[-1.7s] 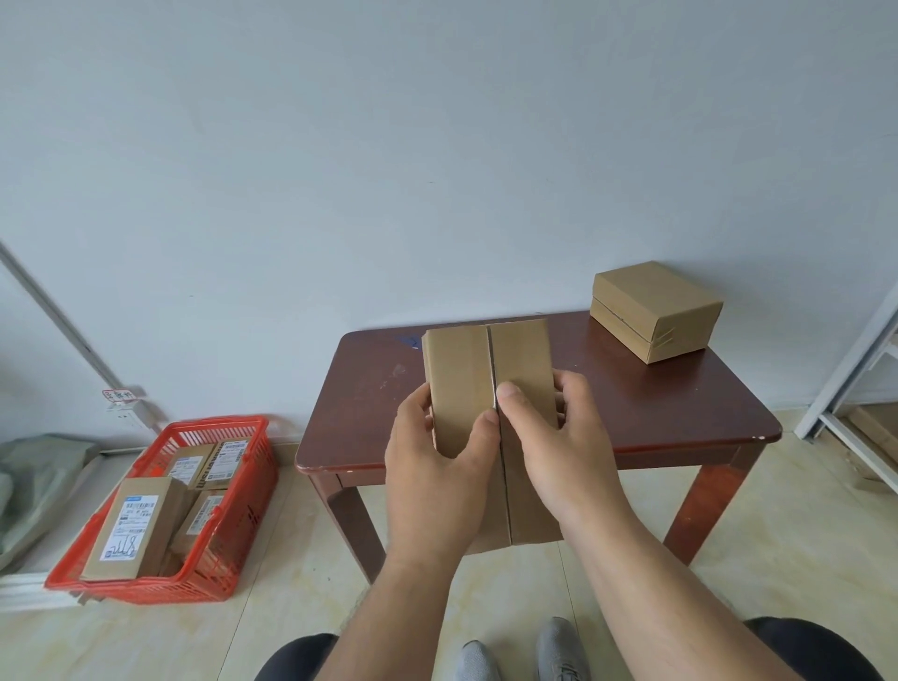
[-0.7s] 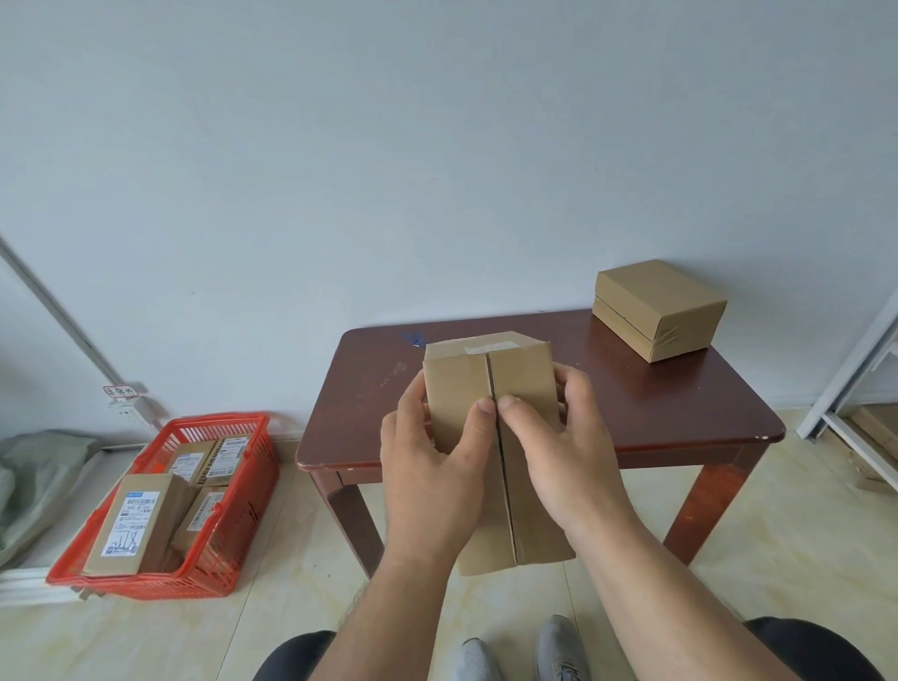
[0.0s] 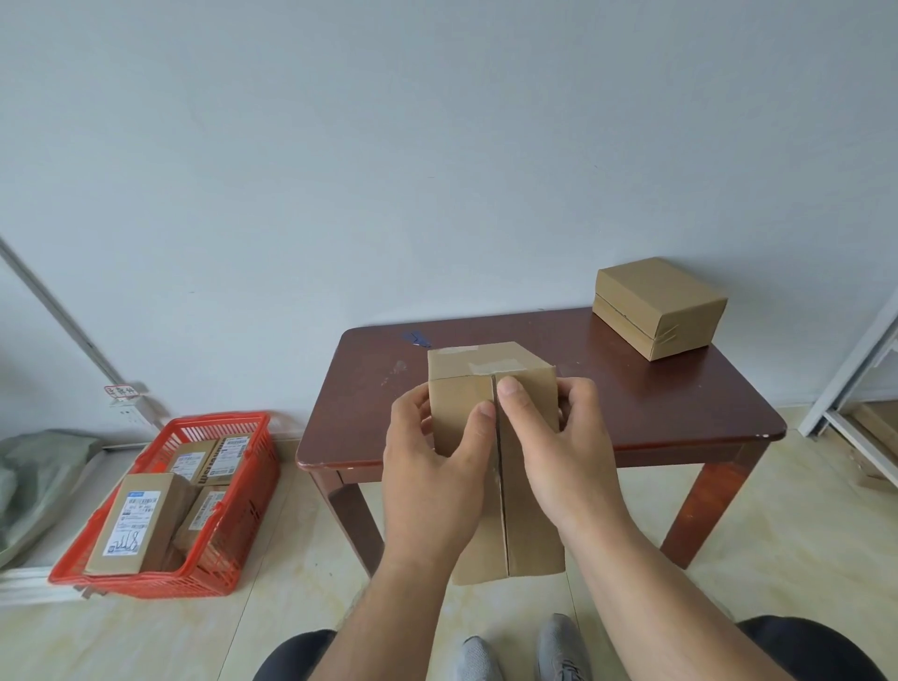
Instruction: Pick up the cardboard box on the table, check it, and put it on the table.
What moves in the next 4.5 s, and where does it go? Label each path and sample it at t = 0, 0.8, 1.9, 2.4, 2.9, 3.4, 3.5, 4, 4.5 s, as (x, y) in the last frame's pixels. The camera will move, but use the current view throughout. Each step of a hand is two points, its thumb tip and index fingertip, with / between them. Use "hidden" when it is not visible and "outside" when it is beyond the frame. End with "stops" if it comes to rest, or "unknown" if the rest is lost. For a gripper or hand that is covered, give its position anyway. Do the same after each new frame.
narrow cardboard box with label: (497, 456) (492, 385) (488, 396) (484, 405) (484, 420) (484, 422) (485, 423) (487, 421) (483, 399)
left hand: (486, 402)/(452, 385) (480, 412)/(447, 367) (484, 409)/(447, 380) (480, 398)/(441, 392) (476, 398)/(443, 373) (474, 395)/(441, 382) (476, 399)/(443, 385) (484, 402)/(441, 371) (464, 409)/(443, 390)
right hand: (506, 378)/(531, 384) (507, 416)/(526, 358) (502, 399)/(528, 365) (498, 401)/(526, 374) (493, 396)/(516, 378) (497, 389)/(522, 388) (498, 385)/(524, 388) (512, 373)/(517, 381) (492, 414)/(521, 399)

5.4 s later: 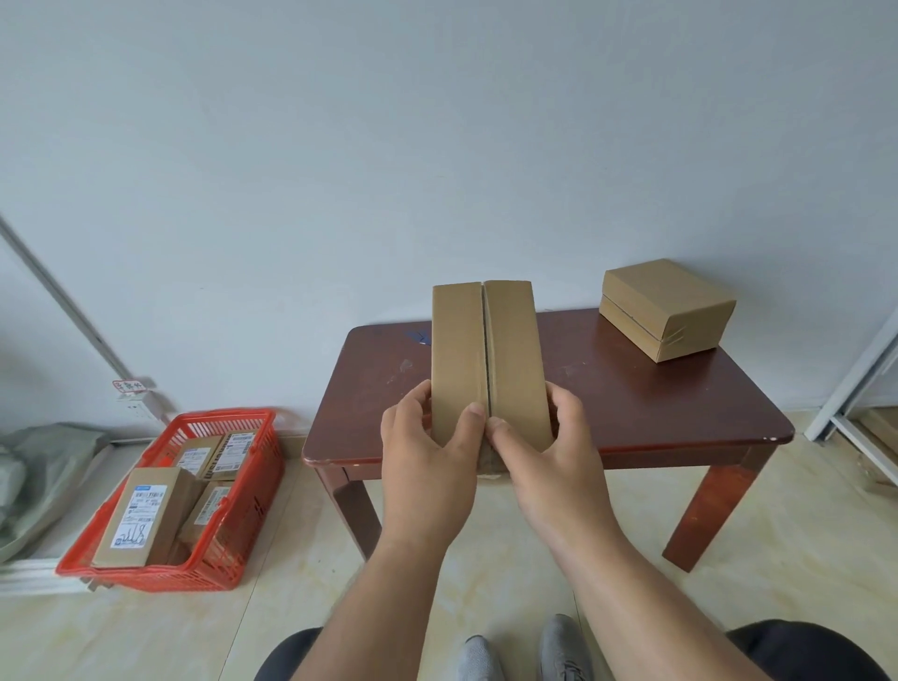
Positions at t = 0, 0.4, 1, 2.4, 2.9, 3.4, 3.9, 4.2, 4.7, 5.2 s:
narrow cardboard box with label: (488, 376) (489, 383) (491, 404) (489, 442) (493, 441) (487, 397) (485, 388) (487, 383) (489, 397) (486, 412)
left hand: (475, 399)/(451, 377) (486, 413)/(449, 392) (483, 407)/(449, 377) (480, 381)/(446, 381) (484, 387)/(453, 384) (484, 414)/(448, 385) (473, 402)/(445, 384) (487, 403)/(451, 367) (488, 402)/(446, 369) (475, 401)/(441, 362)
right hand: (490, 417)/(522, 382) (501, 401)/(532, 385) (503, 394)/(524, 377) (495, 402)/(524, 372) (501, 382)/(526, 379) (506, 407)/(523, 382) (498, 405)/(524, 386) (499, 391)/(517, 354) (504, 393)/(531, 375) (494, 394)/(520, 367)

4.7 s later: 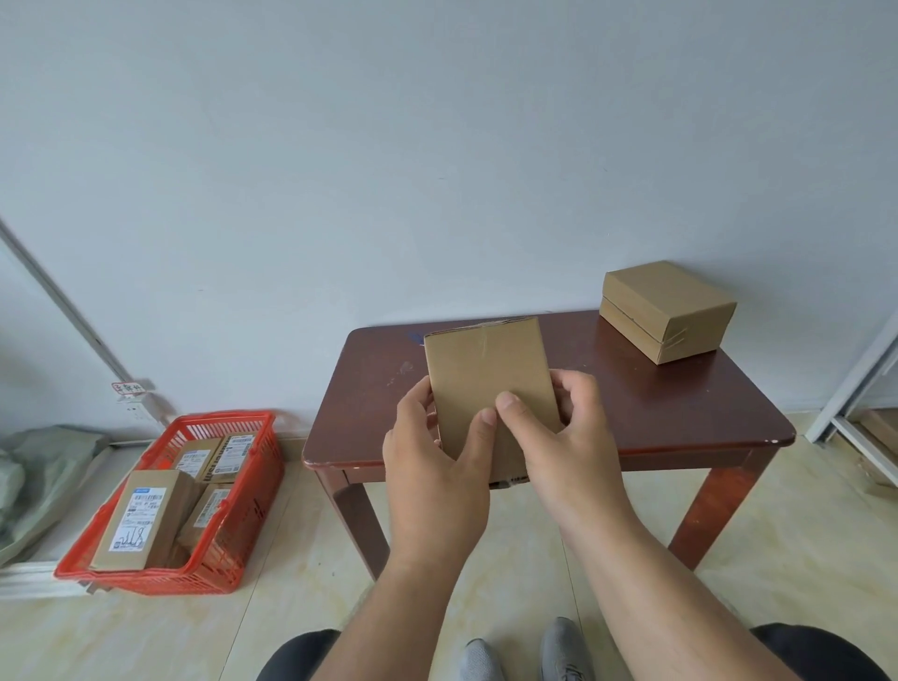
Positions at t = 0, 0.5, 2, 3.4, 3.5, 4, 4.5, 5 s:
narrow cardboard box with label: (491, 400) (489, 417) (483, 426) (369, 361) (366, 358) (367, 333) stops
left hand: (490, 405)/(447, 372) (476, 404)/(442, 365) (466, 404)/(443, 397) (343, 357)/(336, 363) (339, 351)/(334, 357) (342, 322)/(324, 342) (487, 356)/(473, 348) (642, 316)/(613, 312)
right hand: (505, 396)/(532, 378) (496, 397)/(522, 369) (483, 398)/(514, 378) (395, 357)/(387, 341) (388, 349)/(381, 339) (388, 319)/(400, 320) (615, 327)/(628, 319) (731, 285)/(756, 293)

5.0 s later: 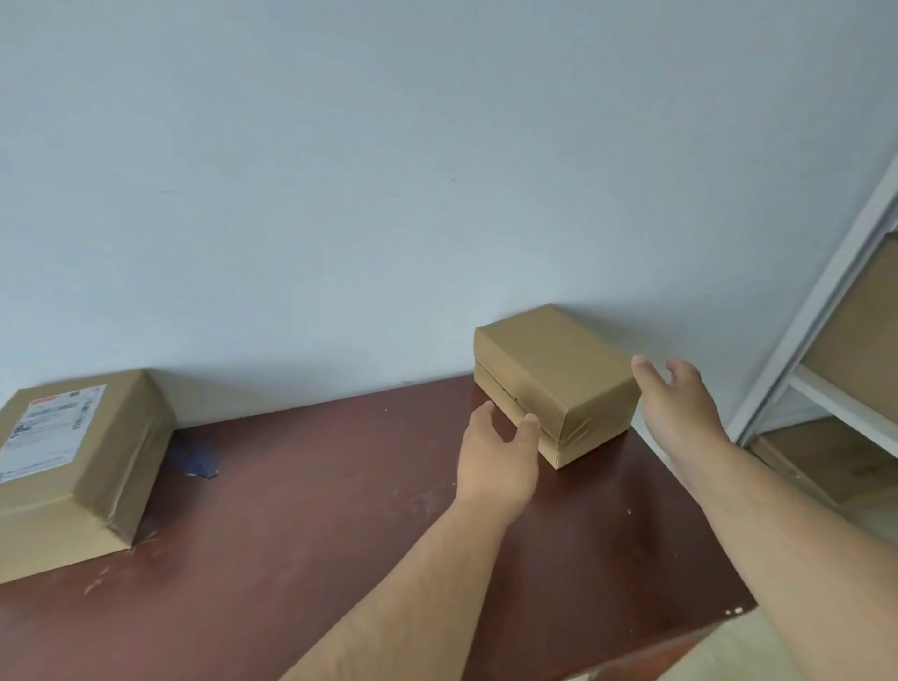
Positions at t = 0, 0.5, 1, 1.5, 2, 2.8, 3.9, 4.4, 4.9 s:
wide cardboard box with label: (556, 382) (540, 396) (421, 450) (254, 609) (281, 589) (282, 621) (298, 679) outside outside
left hand: (527, 412)/(486, 398) (553, 386)/(512, 382) (353, 645)/(293, 564) unknown
right hand: (642, 352)/(671, 355) (626, 363)/(624, 396) (533, 579)/(548, 541) unknown

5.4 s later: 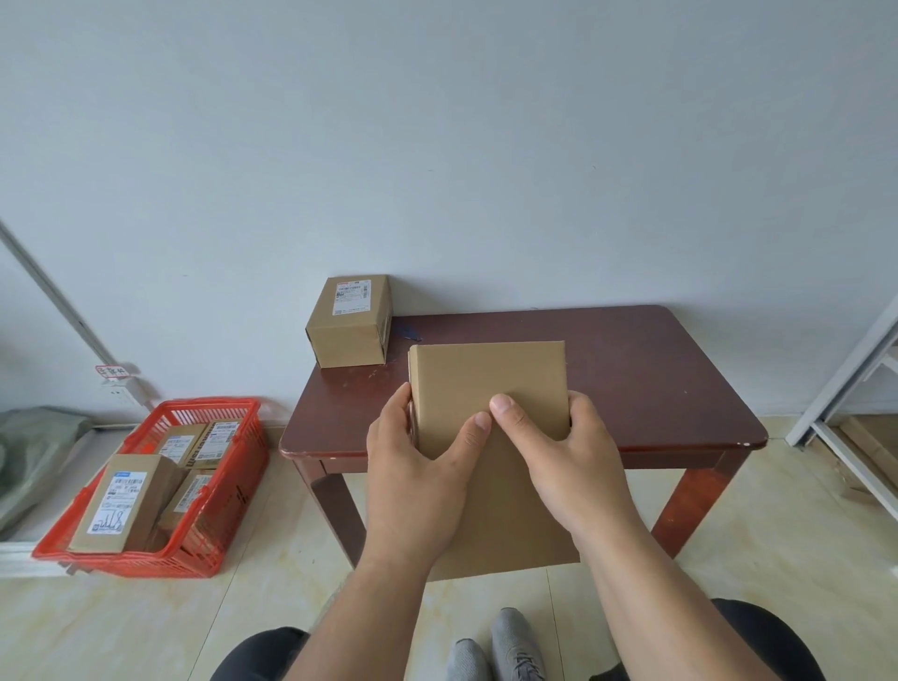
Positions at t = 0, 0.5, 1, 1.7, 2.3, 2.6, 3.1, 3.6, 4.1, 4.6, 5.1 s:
wide cardboard box with label: (491, 456) (480, 456) (481, 463) (481, 457) (485, 401) (481, 394) (484, 397) (482, 415) (482, 424) (485, 429) (475, 435)
left hand: (490, 410)/(427, 373) (475, 402)/(409, 379) (478, 394)/(416, 353) (469, 388)/(416, 376) (477, 415)/(409, 372) (470, 415)/(420, 374) (475, 418)/(421, 383) (475, 417)/(419, 375) (474, 413)/(422, 392) (476, 410)/(419, 371) (463, 425)/(410, 402)
right hand: (503, 396)/(529, 398) (490, 391)/(522, 398) (492, 380)/(527, 391) (489, 384)/(525, 386) (494, 408)/(533, 379) (484, 416)/(535, 387) (488, 400)/(526, 380) (491, 395)/(540, 395) (486, 391)/(543, 395) (492, 392)/(534, 396) (486, 404)/(537, 401)

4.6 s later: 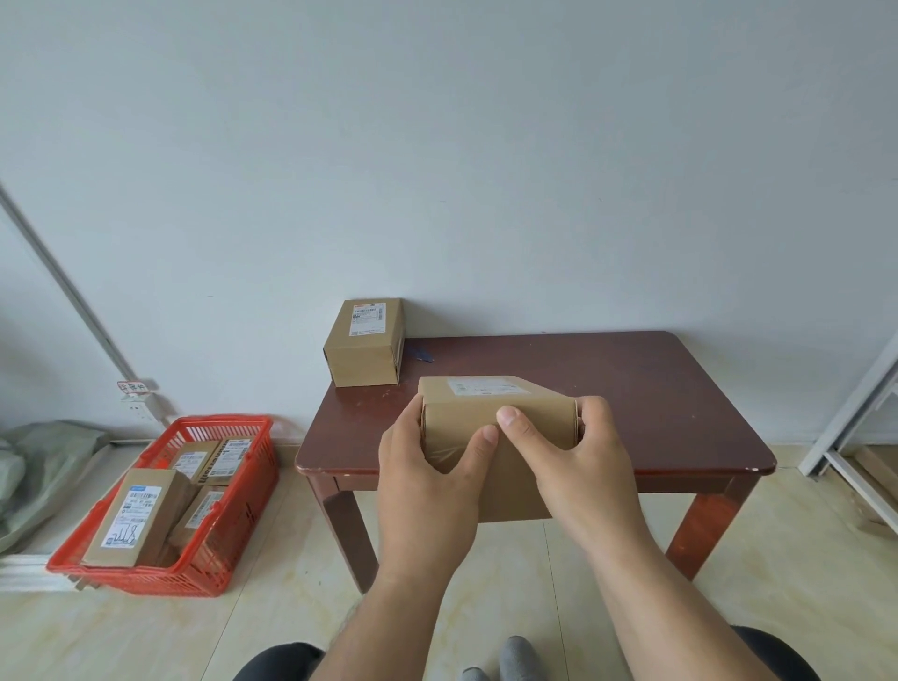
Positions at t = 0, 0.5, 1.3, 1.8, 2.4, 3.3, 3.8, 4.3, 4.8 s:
wide cardboard box with label: (500, 445) (491, 449) (438, 483) (499, 441) (488, 436) (513, 502) (507, 537) (508, 557) (506, 578)
left hand: (492, 426)/(438, 389) (480, 439)/(431, 417) (438, 552)/(358, 469) (506, 508)/(417, 445) (488, 470)/(422, 441) (507, 489)/(437, 457) (504, 502)/(432, 445) (498, 500)/(431, 439) (503, 495)/(436, 441)
right hand: (507, 410)/(546, 414) (502, 420)/(549, 418) (450, 536)/(518, 488) (513, 471)/(558, 439) (501, 450)/(550, 440) (524, 473)/(557, 454) (518, 484)/(538, 453) (520, 472)/(544, 463) (525, 478)/(547, 447)

